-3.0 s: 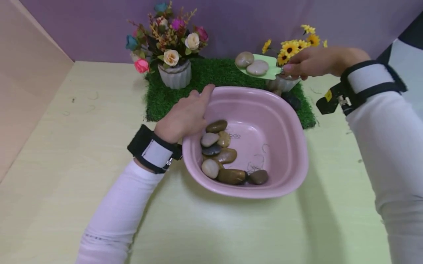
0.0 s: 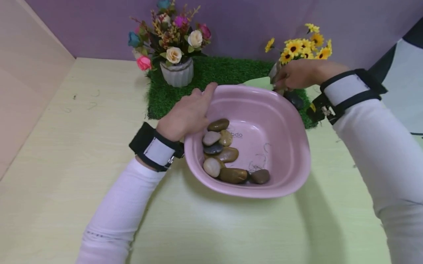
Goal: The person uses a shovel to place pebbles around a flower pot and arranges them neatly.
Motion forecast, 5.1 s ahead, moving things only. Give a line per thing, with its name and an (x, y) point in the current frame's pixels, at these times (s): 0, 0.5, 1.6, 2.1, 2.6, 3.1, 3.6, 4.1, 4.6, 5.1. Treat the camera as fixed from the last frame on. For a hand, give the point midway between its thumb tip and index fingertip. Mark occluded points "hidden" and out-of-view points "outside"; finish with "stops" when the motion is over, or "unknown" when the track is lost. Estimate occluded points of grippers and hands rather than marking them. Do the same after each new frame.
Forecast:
light green shovel: (260, 83) (267, 69) (252, 134) (242, 138) (239, 144) (238, 143) (236, 148) (235, 148) (245, 143) (242, 143)
long tan pebble: (227, 155) (227, 155) (227, 155) (225, 156) (225, 157) (225, 157) (223, 154) (225, 154) (233, 149) (233, 155)
right hand: (276, 85) (291, 60) (271, 123) (263, 128) (257, 132) (255, 134) (248, 135) (250, 139) (259, 129) (258, 129)

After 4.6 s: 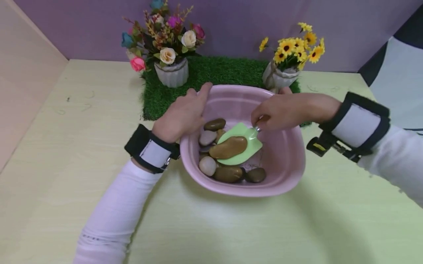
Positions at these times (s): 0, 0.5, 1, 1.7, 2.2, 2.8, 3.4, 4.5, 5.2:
light green shovel: (241, 142) (238, 142) (233, 143) (229, 144) (233, 151) (233, 151) (234, 150) (234, 149) (249, 134)
long tan pebble: (229, 148) (229, 155) (230, 159) (225, 158) (227, 165) (224, 163) (225, 159) (230, 157) (258, 135)
brown oblong pebble: (229, 174) (224, 172) (224, 173) (223, 173) (217, 173) (211, 173) (207, 168) (210, 164) (237, 137)
cream round pebble: (208, 166) (209, 167) (208, 167) (206, 164) (204, 155) hidden hidden hidden (205, 163)
right hand: (254, 129) (253, 128) (250, 133) (246, 133) (246, 144) (246, 141) (252, 140) (255, 145) (272, 125)

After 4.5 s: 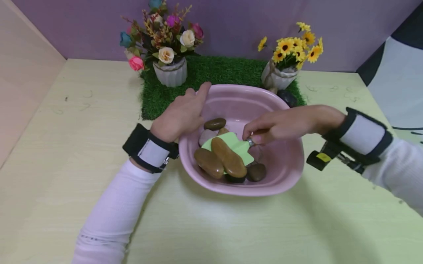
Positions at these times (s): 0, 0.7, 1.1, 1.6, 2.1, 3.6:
light green shovel: (233, 149) (248, 134) (250, 115) (240, 100) (236, 78) (222, 68)
long tan pebble: (229, 157) (257, 135) (261, 116) (252, 101) (248, 80) (225, 71)
brown oblong pebble: (209, 164) (236, 137) (239, 116) (231, 100) (227, 77) (211, 64)
right hand: (254, 144) (271, 124) (272, 106) (265, 92) (265, 76) (244, 73)

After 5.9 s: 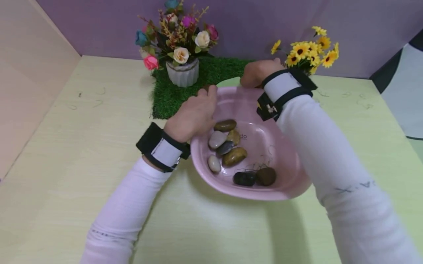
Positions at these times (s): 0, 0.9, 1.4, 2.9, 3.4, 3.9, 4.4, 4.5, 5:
light green shovel: hidden (245, 65) (258, 60) (254, 126) (245, 135) (233, 128) (232, 134) (233, 135) (242, 140)
dark blue-gray pebble: (225, 148) (225, 148) (225, 148) (225, 148) (223, 150) (221, 152) (221, 158) (223, 161) (223, 161)
small yellow pebble: (233, 137) (233, 137) (233, 137) (233, 137) (230, 136) (224, 134) (222, 141) (223, 143) (231, 148)
light gray pebble: (217, 139) (217, 139) (217, 139) (217, 139) (216, 138) (213, 137) (208, 142) (208, 143) (212, 147)

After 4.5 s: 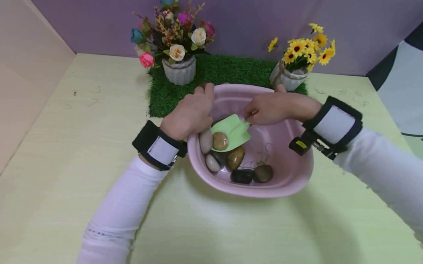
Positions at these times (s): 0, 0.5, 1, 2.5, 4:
light green shovel: (231, 133) (239, 138) (229, 135) (239, 149) (240, 154)
mottled golden-brown pebble: (235, 158) (235, 158) (235, 158) (226, 154) (230, 163)
dark blue-gray pebble: (219, 157) (219, 157) (219, 157) (226, 171) (223, 176)
small yellow pebble: (220, 141) (229, 146) (213, 144) (208, 146) (208, 146)
light gray pebble: (206, 141) (209, 145) hidden (215, 137) (215, 137)
glossy black pebble: (242, 176) (242, 176) (242, 176) (242, 176) (253, 178)
right hand: (246, 121) (253, 125) (250, 125) (255, 135) (246, 137)

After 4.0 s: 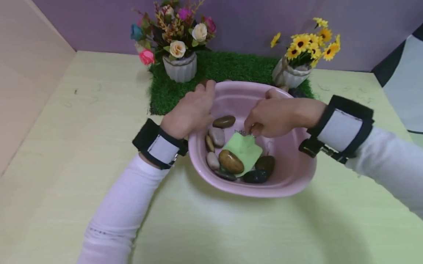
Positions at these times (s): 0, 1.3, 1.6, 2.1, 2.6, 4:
light green shovel: (242, 153) (236, 153) (237, 153) (241, 142) (240, 132) (238, 56)
mottled golden-brown pebble: (231, 161) (232, 151) (232, 149) (236, 137) (235, 126) (234, 45)
dark blue-gray pebble: (225, 175) (220, 167) (220, 166) (224, 152) (222, 140) (215, 52)
glossy black pebble: (254, 177) (243, 170) stops
right hand: (248, 136) (250, 137) (250, 138) (258, 130) (257, 120) (260, 56)

